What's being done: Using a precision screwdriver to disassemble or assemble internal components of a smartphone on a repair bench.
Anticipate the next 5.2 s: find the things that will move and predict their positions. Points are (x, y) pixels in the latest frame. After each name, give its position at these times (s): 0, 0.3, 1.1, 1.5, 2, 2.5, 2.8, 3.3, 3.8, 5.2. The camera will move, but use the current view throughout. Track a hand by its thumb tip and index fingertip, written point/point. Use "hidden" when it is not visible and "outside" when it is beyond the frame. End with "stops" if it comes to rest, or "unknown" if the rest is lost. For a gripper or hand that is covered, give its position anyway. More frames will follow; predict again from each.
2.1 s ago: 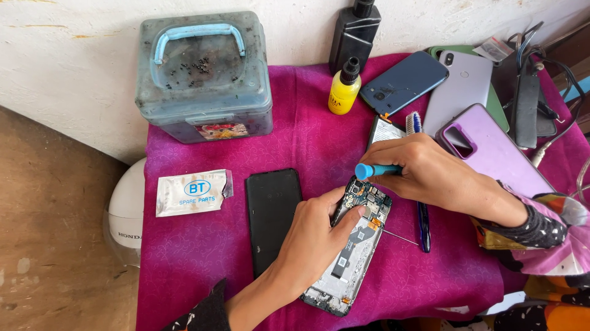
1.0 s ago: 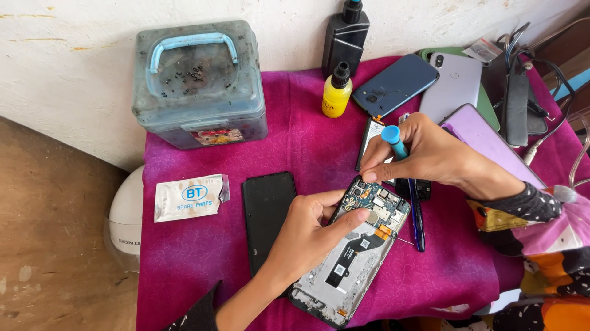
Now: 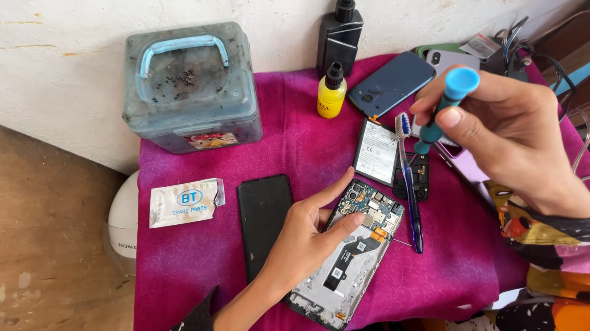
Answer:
blue precision screwdriver: (436, 126) (453, 157) (427, 175) (426, 175) (429, 174) (426, 178) (426, 186) (426, 188) (426, 188) (427, 195)
right hand: (437, 118)/(419, 112) (464, 162)/(483, 138) (430, 183)/(449, 161) (429, 184)/(448, 161) (434, 184)/(450, 160) (428, 192)/(445, 168) (427, 200)/(444, 178) (429, 207)/(443, 183) (427, 210)/(442, 183) (434, 221)/(445, 198)

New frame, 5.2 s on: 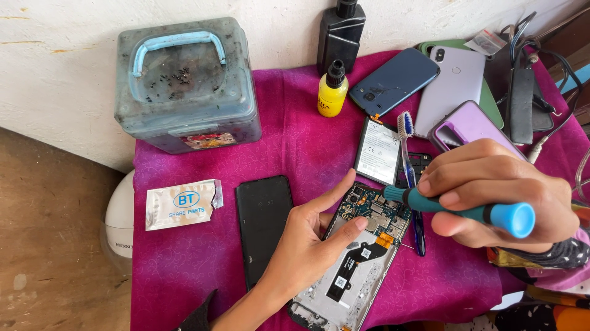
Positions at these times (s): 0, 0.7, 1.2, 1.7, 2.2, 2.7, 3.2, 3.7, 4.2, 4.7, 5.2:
blue precision screwdriver: (431, 200) (423, 153) (422, 157) (418, 154) (421, 164) (427, 175) (426, 182) (430, 187) (422, 189) (420, 181) (426, 185)
left hand: (365, 222)/(355, 170) (362, 217)/(355, 191) (355, 226)/(348, 200) (368, 211)/(369, 195) (363, 208)/(363, 207) (361, 209)/(361, 212) (363, 211)/(357, 214) (360, 210)/(359, 211) (362, 210)/(359, 212) (359, 207)/(364, 211) (363, 209)/(367, 206)
right hand: (439, 227)/(451, 204) (445, 125)/(438, 133) (438, 132)/(427, 138) (435, 129)/(426, 134) (438, 144)/(433, 146) (445, 166)/(442, 161) (444, 176)/(442, 169) (445, 185)/(444, 175) (426, 192)/(429, 179) (419, 184)/(422, 174) (424, 189)/(428, 176)

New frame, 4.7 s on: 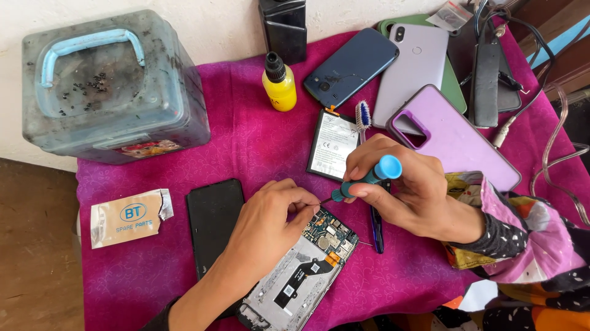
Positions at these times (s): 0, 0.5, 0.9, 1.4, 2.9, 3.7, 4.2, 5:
left hand: (313, 208)/(319, 211) (316, 210)/(323, 205) (315, 211)/(324, 206) (315, 211)/(324, 206) (313, 212)/(322, 211) (315, 212)/(324, 208) (314, 212)/(323, 209) (339, 259)/(309, 216)
right hand: (354, 190)/(359, 177) (358, 195)/(363, 179) (354, 199)/(360, 183) (357, 197)/(362, 182) (373, 179)/(376, 168) (370, 186)/(373, 175) (358, 193)/(364, 181) (339, 202)/(344, 176)

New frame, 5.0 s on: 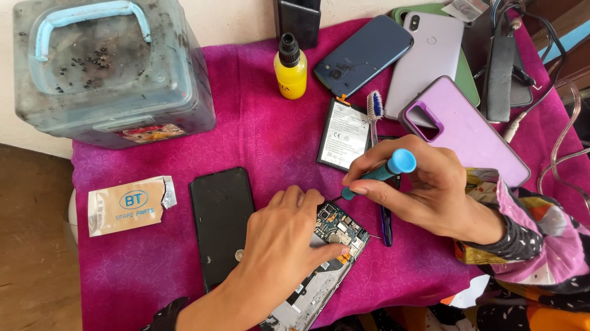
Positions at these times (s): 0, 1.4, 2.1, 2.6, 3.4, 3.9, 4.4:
blue precision screwdriver: (367, 179) (361, 189) (363, 192) (361, 193) (360, 193) (367, 191) (367, 195)
left hand: (346, 251)/(317, 206) (349, 247)/(321, 198) (346, 240)/(318, 194) (344, 235)/(321, 188) stops
right hand: (357, 191)/(364, 164) (382, 187)/(352, 175) (365, 208)/(403, 186) (360, 209)/(400, 202) (374, 201)/(363, 183) (382, 203)/(379, 179) (382, 205)/(381, 183)

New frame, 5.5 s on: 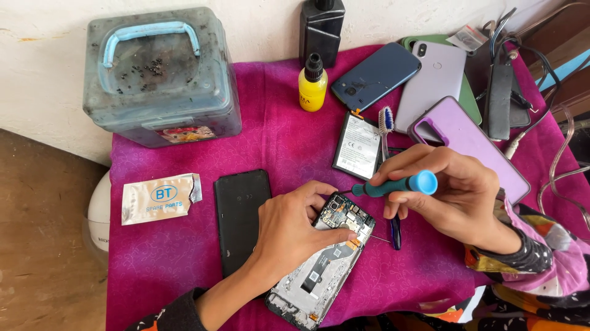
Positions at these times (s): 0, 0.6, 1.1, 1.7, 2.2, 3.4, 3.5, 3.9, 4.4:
right hand: (397, 196)/(399, 179) (408, 204)/(435, 182) (404, 190)/(416, 182) (402, 188)/(393, 177) (392, 204)/(397, 182) (404, 182)/(389, 157) (404, 180)/(391, 159) (399, 187)/(391, 165) (400, 187)/(394, 167)

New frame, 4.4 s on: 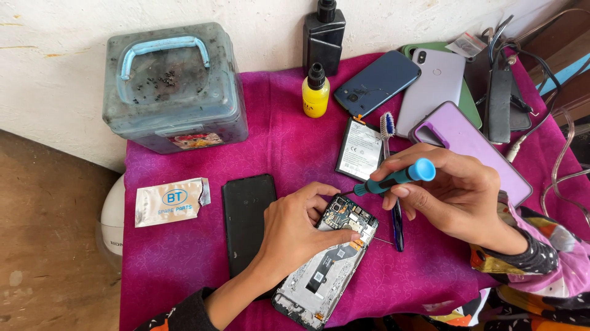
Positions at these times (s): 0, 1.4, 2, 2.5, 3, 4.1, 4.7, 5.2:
blue precision screwdriver: (381, 184) (317, 123) (209, 72) (205, 69) (215, 68) (428, 166) (421, 166) (422, 165)
opened smartphone with exposed circuit board: (325, 262) (317, 260) (323, 258) (322, 260) (322, 260) (342, 271) (337, 268) (337, 268)
left hand: (359, 235)/(338, 196) (341, 227)/(317, 192) (344, 227)/(323, 180) (344, 228)/(325, 184) (344, 228)/(323, 180) (355, 216)/(353, 203) (368, 213)/(361, 201) (360, 205)/(361, 203)
right hand: (397, 189)/(391, 169) (339, 113)/(345, 98) (232, 70)/(239, 59) (228, 66)/(235, 56) (237, 63)/(247, 55) (450, 152)/(447, 150) (441, 152)/(439, 150) (444, 152)/(439, 146)

